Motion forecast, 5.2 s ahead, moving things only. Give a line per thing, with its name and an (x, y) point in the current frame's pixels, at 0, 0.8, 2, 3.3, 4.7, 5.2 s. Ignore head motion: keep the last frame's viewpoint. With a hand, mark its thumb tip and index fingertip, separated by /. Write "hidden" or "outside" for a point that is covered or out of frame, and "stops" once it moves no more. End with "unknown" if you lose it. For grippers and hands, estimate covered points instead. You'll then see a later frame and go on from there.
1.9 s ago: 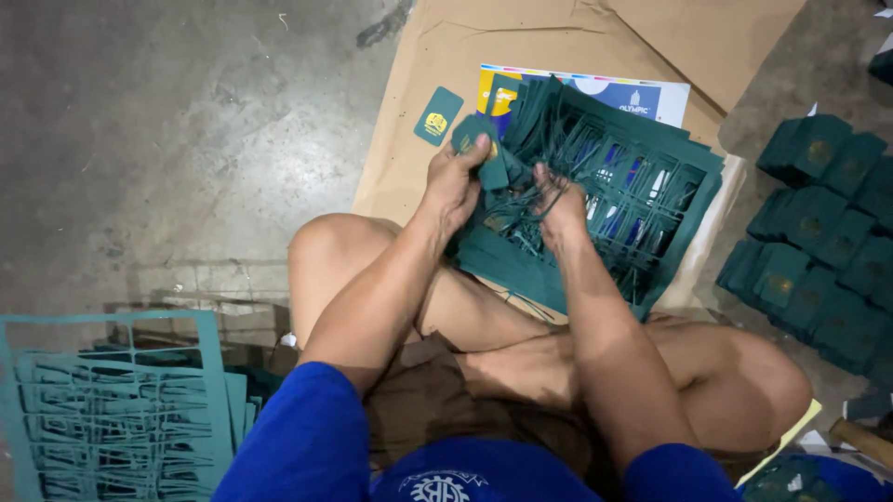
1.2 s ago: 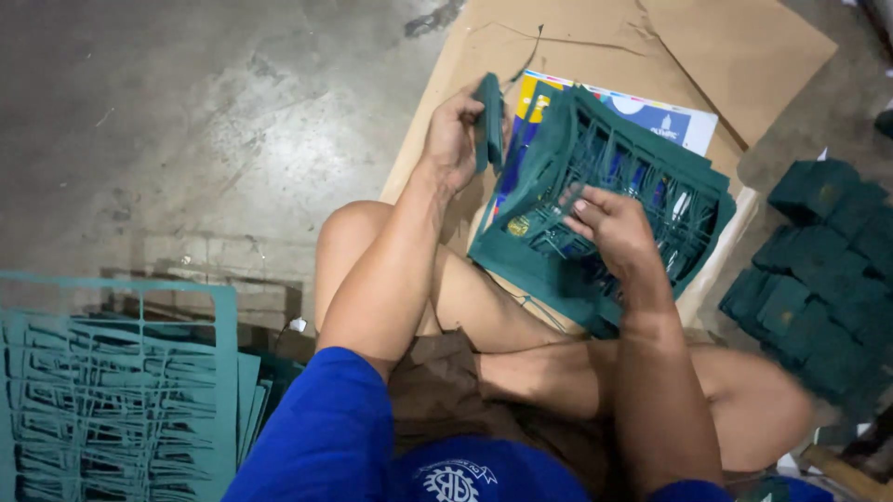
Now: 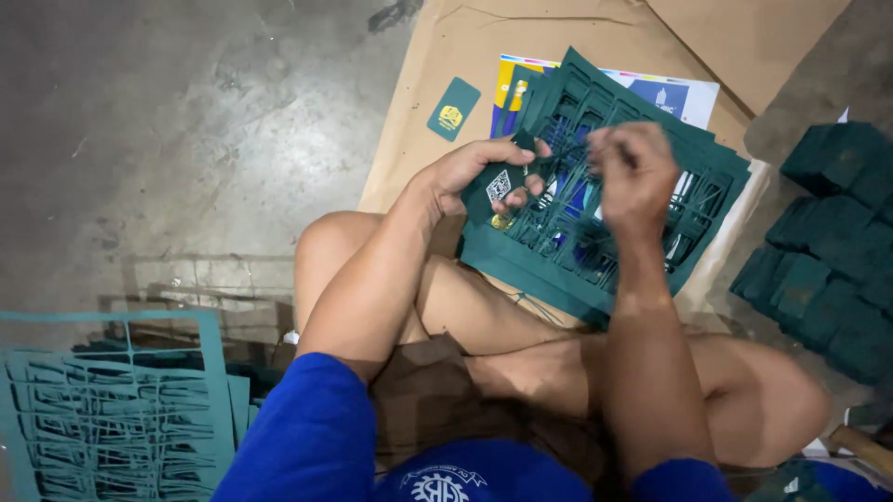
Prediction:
thick bunch of green tags: (500, 181) (491, 150) (518, 137) (443, 108) (509, 158) (496, 154)
green tag with gold logo: (452, 109) (452, 109) (452, 109) (452, 109) (565, 116) hidden
left hand: (526, 153)/(542, 152) (498, 117)/(506, 122) (557, 143)/(519, 79) (445, 124)/(439, 101) (486, 78)/(556, 119) (507, 107)/(524, 107)
right hand: (596, 143)/(595, 146) (488, 192)/(498, 139) (545, 152)/(532, 116) (575, 138)/(573, 126) (593, 133)/(617, 98) (503, 168)/(514, 153)

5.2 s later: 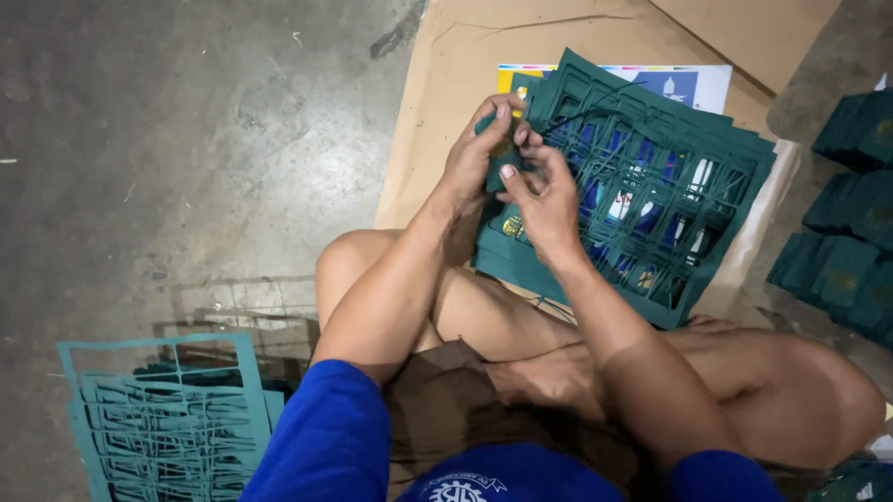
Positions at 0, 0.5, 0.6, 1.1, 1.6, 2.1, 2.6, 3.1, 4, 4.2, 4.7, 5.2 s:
stack of green die-cut sheets: (624, 191) (624, 191) (624, 191) (624, 191) (624, 191) (636, 191) (639, 193) (639, 197) stops
thick bunch of green tags: (501, 156) (480, 158) (463, 154) (452, 169) stops
left hand: (503, 109)/(522, 106) (494, 137)/(484, 145) (482, 143)/(454, 143) (496, 132)/(481, 111) (529, 168)/(497, 136) (515, 156)/(502, 148) (525, 150)/(526, 164) (532, 173)/(527, 152) (509, 170)/(538, 154) (525, 169)/(556, 146) (521, 166)/(559, 140) (512, 165)/(516, 137)
right hand: (507, 170)/(518, 153) (508, 174)/(515, 152) (557, 149)/(564, 127) (620, 183)/(615, 167) (582, 196)/(577, 177) (579, 206)/(573, 173) (577, 207)/(572, 171) (576, 209)/(574, 185) (577, 211)/(582, 195) (575, 211)/(584, 195) (575, 209)/(574, 190) (576, 210)/(572, 188)

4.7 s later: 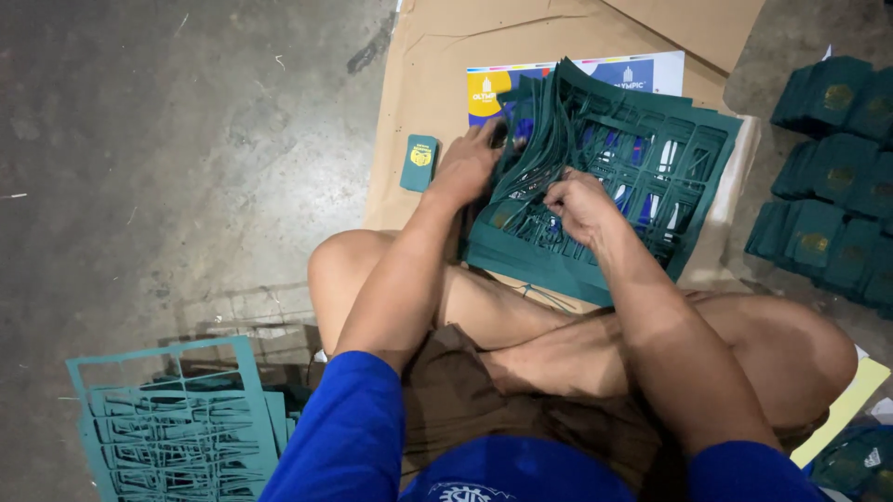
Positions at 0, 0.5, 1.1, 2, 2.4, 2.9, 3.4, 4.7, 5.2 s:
stack of green die-cut sheets: (603, 183) (605, 186) (607, 170) stops
thin bunch of green tags: hidden hidden (496, 130) (534, 146) (416, 137) stops
left hand: (492, 160)/(524, 132) (485, 161)/(486, 135) (492, 147)/(486, 106) (532, 156)/(528, 145) (413, 145)/(402, 114) (466, 171)/(457, 163) (472, 168)/(465, 173) (506, 200)/(499, 190) (512, 190)/(509, 192)
right hand: (548, 197)/(546, 179) (550, 198)/(543, 178) (565, 157)/(563, 136) (543, 152)/(550, 154) (593, 124)/(593, 115) (522, 250)/(527, 220) (519, 253)/(522, 242) (520, 221)/(515, 196) (534, 176)/(526, 201)

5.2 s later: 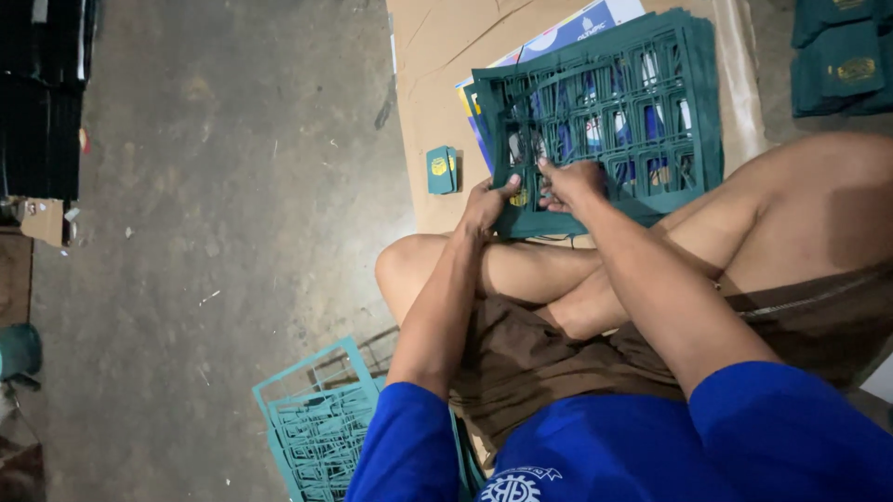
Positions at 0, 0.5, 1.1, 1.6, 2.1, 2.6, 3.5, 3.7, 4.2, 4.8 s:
stack of green die-cut sheets: (597, 123) (598, 120) (602, 123) (590, 133) (598, 133) (602, 130) (604, 111) (599, 112) (592, 113) (585, 95)
left hand: (516, 179)/(520, 183) (517, 182)/(512, 184) (518, 173)/(518, 180) (498, 176)/(513, 196) (506, 187)/(511, 194) (502, 182)/(509, 192) (511, 174)/(505, 175) (518, 178)/(512, 176) (517, 169)/(525, 176) (518, 162)/(509, 158)
right hand: (537, 163)/(543, 187) (545, 159)/(541, 184) (518, 189)/(533, 182) (516, 192)/(537, 181) (523, 191)/(537, 182) (527, 184)/(532, 188) (538, 172)/(551, 162) (541, 172)/(546, 170) (537, 182)/(531, 178) (536, 171)/(536, 171)

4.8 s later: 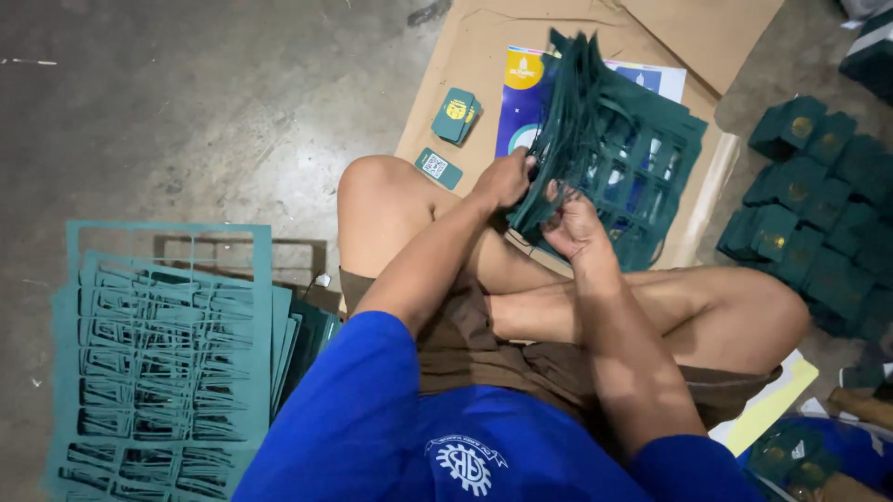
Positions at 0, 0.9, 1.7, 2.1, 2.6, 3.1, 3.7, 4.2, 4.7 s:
stack of green die-cut sheets: (608, 156) (607, 164) (607, 167) (603, 169) (615, 178) (614, 182) (617, 189) (581, 170) (579, 156)
left hand: (530, 170)/(520, 161) (533, 166)/(531, 174) (538, 165)/(540, 163) (532, 167)/(531, 167) (528, 174)/(528, 166) (528, 176)/(518, 169) (544, 205)/(536, 205) (546, 181)/(530, 187) (548, 172)/(551, 180)
right hand: (551, 188)/(553, 188) (544, 195)/(542, 183) (531, 192)/(529, 188) (532, 194)/(530, 188) (534, 201)/(533, 195) (533, 197)/(535, 199) (542, 210)/(548, 204) (557, 203)/(552, 200) (552, 187)/(549, 182)

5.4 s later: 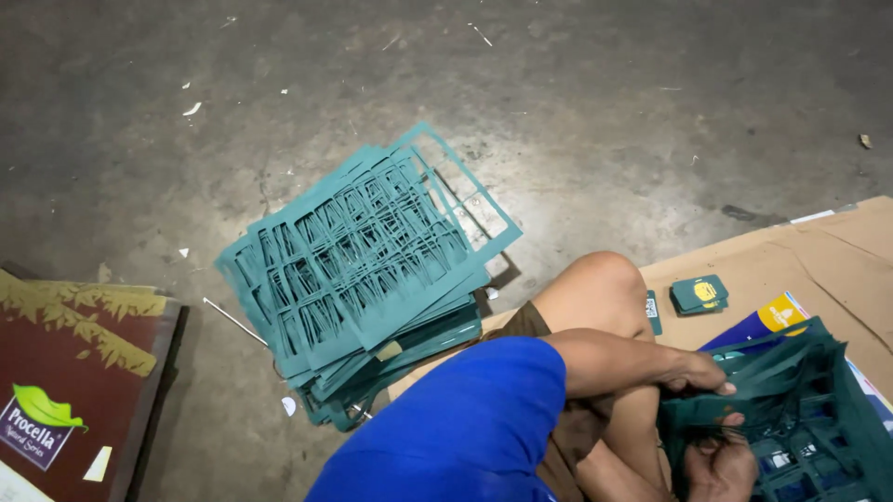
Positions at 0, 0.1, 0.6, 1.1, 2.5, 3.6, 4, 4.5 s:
stack of green die-cut sheets: (781, 421) (781, 420) (767, 414) (780, 440) (823, 462) (819, 465) (825, 467) (811, 476)
left hand: (740, 392)/(716, 380) (739, 392)/(714, 382) (745, 371)/(715, 385) (727, 396)/(728, 384) (732, 387)/(725, 377) (739, 389)/(734, 379) (727, 406)/(732, 392) (753, 417)/(764, 408)
right hand: (737, 408)/(732, 407) (734, 417)/(731, 423) (730, 420)/(727, 415) (738, 409)/(723, 390) (722, 395)/(725, 392) (721, 403)/(729, 395) (735, 410)/(728, 408) (751, 422)/(739, 410)

